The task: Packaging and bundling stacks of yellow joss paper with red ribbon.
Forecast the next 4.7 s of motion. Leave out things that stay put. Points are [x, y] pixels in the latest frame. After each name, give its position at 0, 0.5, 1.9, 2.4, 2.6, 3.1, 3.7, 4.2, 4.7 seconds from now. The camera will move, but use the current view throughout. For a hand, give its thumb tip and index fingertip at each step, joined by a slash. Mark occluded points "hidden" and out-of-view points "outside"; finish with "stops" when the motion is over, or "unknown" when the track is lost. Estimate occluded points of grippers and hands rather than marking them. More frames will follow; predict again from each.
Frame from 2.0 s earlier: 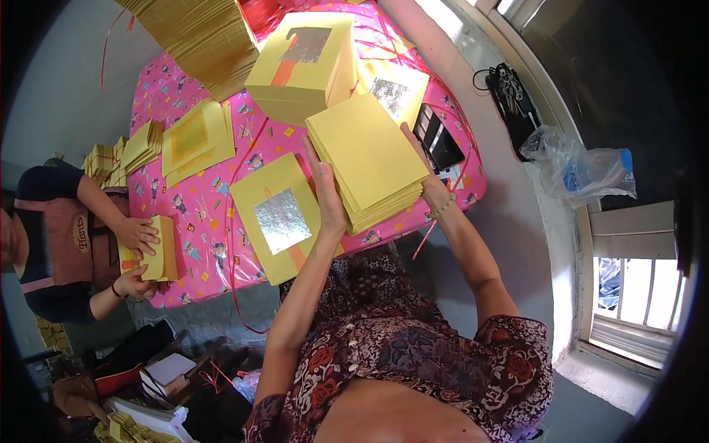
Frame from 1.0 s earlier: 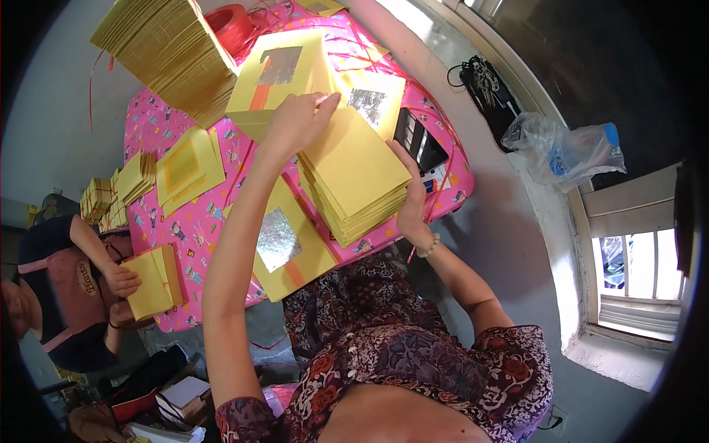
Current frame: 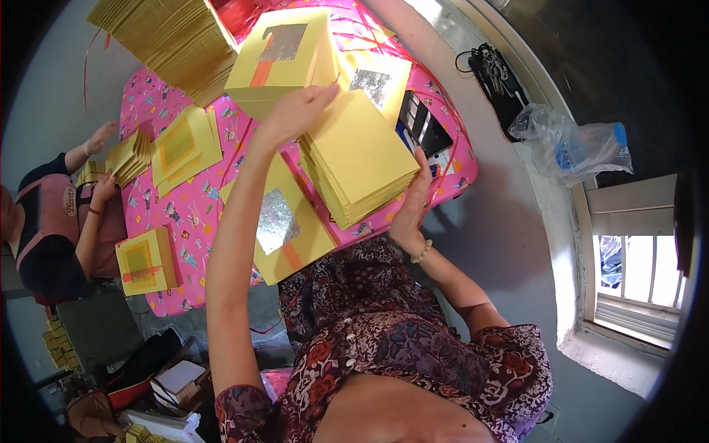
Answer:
red ribbon strip: [455, 119] [455, 119] [455, 119] [455, 119] [455, 119] [430, 87] [443, 103] [425, 59] [258, 251]
left hand: [334, 89]/[325, 94] [300, 122]/[321, 125] [298, 159]/[312, 146] [292, 153]/[309, 142] [289, 156]/[300, 146] [295, 181]/[288, 162] [290, 198]/[283, 179] [284, 196]/[275, 175] [261, 153]/[306, 140]
right hand: [414, 192]/[419, 151] [387, 204]/[421, 171] [386, 129]/[360, 134] [374, 127]/[357, 130] [404, 87]/[398, 85] [379, 57]/[386, 57] [412, 69]/[415, 66] [430, 41]/[439, 41] [313, 156]/[296, 149]

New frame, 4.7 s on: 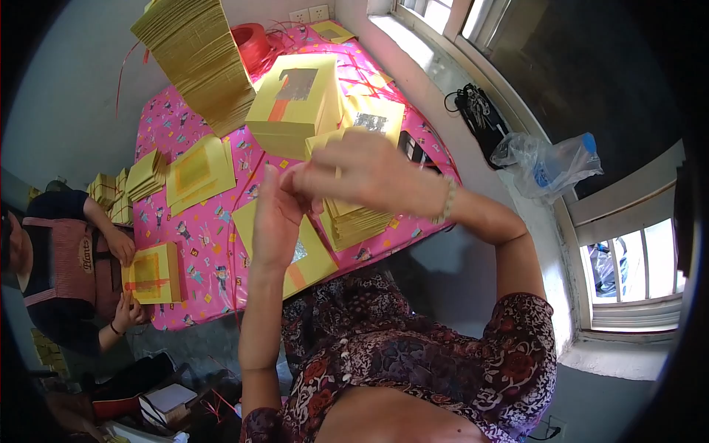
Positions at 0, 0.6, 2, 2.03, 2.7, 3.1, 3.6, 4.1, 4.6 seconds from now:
stack of folded yellow joss paper: [354, 217] [354, 217] [354, 217] [354, 217] [354, 217] [332, 192] [349, 179] [365, 172] [374, 176]
red ribbon strip: [305, 177] [338, 188] [351, 167] [350, 168] [342, 175] [344, 178] [355, 173] [368, 153] [372, 149]
left hand: [280, 170]/[316, 164] [271, 238]/[279, 238] [291, 188]/[302, 189] [294, 190]/[304, 192] [305, 197]/[316, 205] [318, 193]/[327, 199] [318, 204]/[328, 201] [330, 201]/[340, 193] [313, 198]/[325, 197]
right hand: [321, 175]/[309, 168] [414, 123]/[380, 126] [401, 145]/[390, 155] [400, 148]/[389, 158] [376, 176]/[372, 188] [376, 178]/[373, 185] [384, 174]/[381, 177] stops

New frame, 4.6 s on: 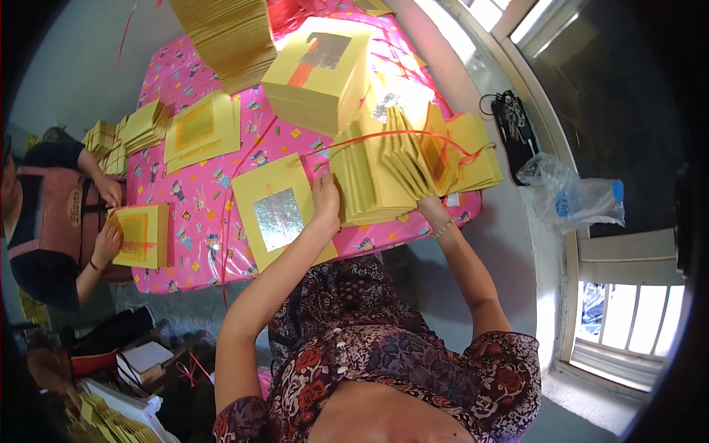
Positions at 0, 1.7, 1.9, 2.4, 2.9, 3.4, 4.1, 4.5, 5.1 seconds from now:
stack of folded yellow joss paper: [397, 166] [390, 160] [393, 162] [392, 161] [389, 157] [385, 158] [395, 147] [385, 154] [377, 160]
red ribbon strip: [393, 133] [378, 77] [367, 87] [386, 99] [363, 95] stops
left hand: [322, 174]/[335, 174] [284, 34]/[293, 41] [267, 55]/[276, 61] [376, 125]/[356, 98] [394, 153]/[377, 132] [386, 144]/[383, 139] [380, 154]/[372, 129] [360, 162]/[354, 134] [366, 171]/[330, 135]
right hand: [402, 165]/[396, 160] [400, 178]/[395, 171] [418, 210]/[415, 201] [436, 200]/[450, 154] [441, 180]/[443, 151] [409, 184]/[416, 153] [427, 146]/[411, 147] [408, 150]/[395, 151] [405, 157]/[389, 149]

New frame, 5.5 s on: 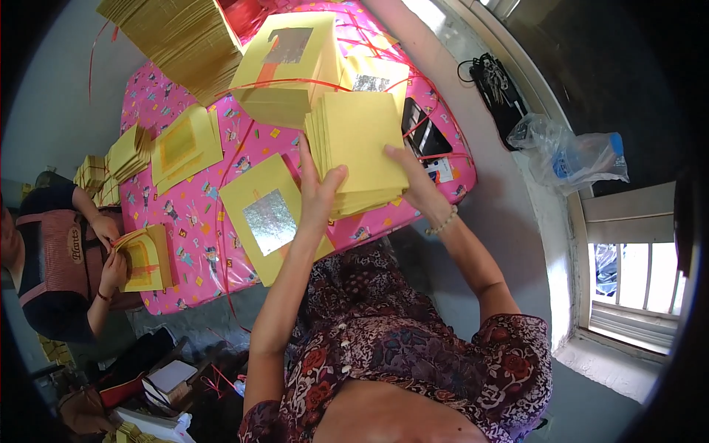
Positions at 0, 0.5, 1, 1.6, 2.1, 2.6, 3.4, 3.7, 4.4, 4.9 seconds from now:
left hand: [340, 166]/[306, 133] [344, 166]/[310, 133] [348, 166]/[311, 124] [319, 141]/[311, 119] [314, 168]/[309, 164] [304, 166]/[318, 158] [291, 162]/[295, 137] [291, 138]/[312, 122] [294, 146]/[315, 132] [292, 146]/[311, 129]
right hand: [387, 142]/[370, 135] [384, 135]/[365, 138] [385, 124]/[373, 112] [405, 130]/[379, 127] [392, 154]/[378, 142] [383, 146]/[368, 140] [389, 131]/[374, 117] [384, 109]/[354, 113] [379, 125]/[352, 126] [383, 130]/[358, 130]

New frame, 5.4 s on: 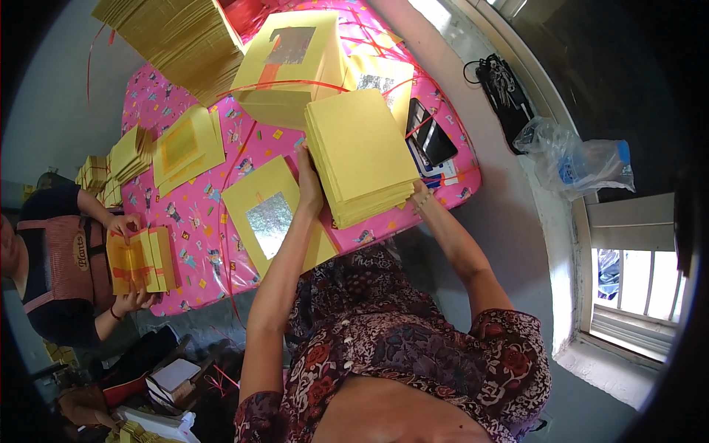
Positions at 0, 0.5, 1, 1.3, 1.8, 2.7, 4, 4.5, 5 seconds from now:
left hand: [293, 145]/[321, 135] [282, 85]/[301, 88] [361, 102]/[333, 112] [356, 110]/[333, 118] [313, 89]/[336, 117] [307, 89]/[336, 109] [317, 99]/[338, 115] [312, 98]/[336, 112] [303, 93]/[333, 111]
right hand: [395, 134]/[371, 131] [430, 194]/[421, 192] [373, 226]/[373, 219] [375, 224]/[375, 218] [361, 235]/[356, 224] [390, 221]/[381, 211] [354, 221]/[389, 187] unknown

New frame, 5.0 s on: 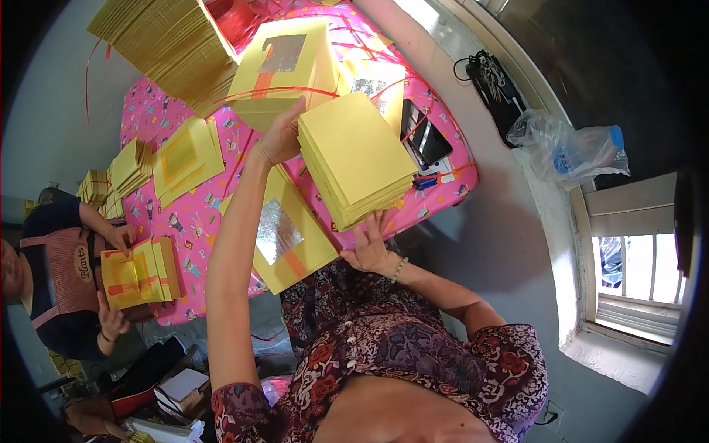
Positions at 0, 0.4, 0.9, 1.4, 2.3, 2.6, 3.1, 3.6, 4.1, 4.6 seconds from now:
red ribbon strip: [325, 92] [325, 92] [325, 92] [325, 92] [325, 92] [325, 92] [325, 92] [343, 89] [326, 103] [320, 95]
left hand: [301, 97]/[331, 115] [294, 97]/[327, 114] [279, 124]/[294, 117] [405, 207]/[392, 151] [389, 201]/[376, 166] [335, 179]/[303, 140] [325, 164]/[306, 139] [321, 163]/[301, 140] [288, 154]/[283, 132] [286, 83]/[305, 75]
right hand: [338, 252]/[353, 223] [335, 250]/[346, 224] [419, 108]/[404, 96] [374, 66]/[342, 86] [357, 83]/[334, 97] [398, 110]/[368, 108] [383, 121]/[364, 111] [413, 79]/[411, 73] [399, 51]/[400, 49] [347, 94]/[343, 83]

